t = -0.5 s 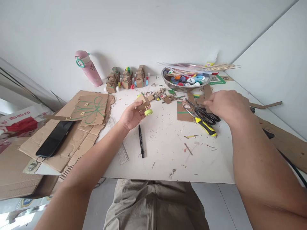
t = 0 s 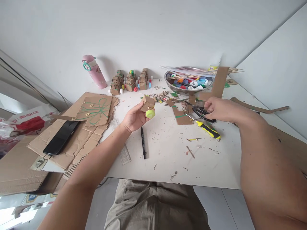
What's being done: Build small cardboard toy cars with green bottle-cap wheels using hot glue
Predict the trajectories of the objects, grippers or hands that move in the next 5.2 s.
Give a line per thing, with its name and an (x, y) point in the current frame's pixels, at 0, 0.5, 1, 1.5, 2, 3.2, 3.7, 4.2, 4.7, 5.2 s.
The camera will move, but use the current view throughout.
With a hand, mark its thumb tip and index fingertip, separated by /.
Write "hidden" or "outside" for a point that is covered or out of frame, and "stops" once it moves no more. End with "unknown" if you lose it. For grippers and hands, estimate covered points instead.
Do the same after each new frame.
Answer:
small cardboard car with green bottle-cap wheels: (148, 104) (149, 105) (146, 105) (146, 106) (149, 108) (150, 109) (151, 109) (148, 106) (151, 107) (151, 114)
black-handled scissors: (201, 111) (208, 111) (189, 94) (164, 118) (163, 119) (163, 119) (164, 120) (184, 103) (184, 112) (177, 110)
notched cardboard offcut: (217, 88) (206, 103) stops
left hand: (145, 100)/(147, 100) (148, 104)/(147, 101) (146, 103)/(143, 100) (151, 105)/(145, 100) (156, 110)/(148, 103) (156, 111)/(150, 105) (157, 111)/(150, 104) (153, 109)/(146, 102) (152, 111)/(146, 105) (148, 121)/(150, 102)
right hand: (203, 117)/(205, 110) (199, 114)/(204, 107) (177, 97)/(188, 102) (154, 121)/(169, 119) (154, 121)/(164, 122) (154, 120)/(164, 121) (154, 119)/(162, 124) (171, 100)/(179, 112) (177, 111)/(184, 111) (171, 114)/(169, 114)

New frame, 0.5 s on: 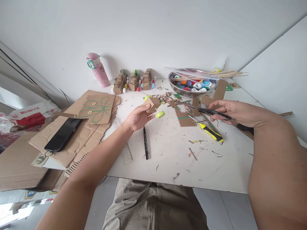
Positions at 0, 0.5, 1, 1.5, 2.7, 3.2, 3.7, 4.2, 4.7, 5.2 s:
small cardboard car with green bottle-cap wheels: (153, 105) (149, 105) (150, 106) (153, 109) (154, 109) (154, 109) (151, 107) (154, 108) (153, 114) (156, 114)
black-handled scissors: (213, 113) (194, 95) (168, 118) (166, 120) (166, 120) (167, 121) (189, 105) (186, 114) (179, 111) (191, 114)
left hand: (151, 104)/(151, 102) (149, 103)/(147, 100) (154, 105)/(149, 100) (160, 111)/(152, 104) (160, 112)/(154, 105) (161, 111)/(154, 105) (157, 110)/(149, 102) (156, 111)/(150, 105) (151, 122)/(154, 103) (152, 121)/(154, 110)
right hand: (203, 117)/(208, 109) (181, 99)/(192, 104) (157, 121)/(172, 120) (156, 121)/(167, 123) (156, 121)/(166, 122) (157, 119)/(165, 125) (176, 101)/(183, 114) (179, 113)/(186, 112) (174, 115)/(172, 115) (162, 121)/(160, 112)

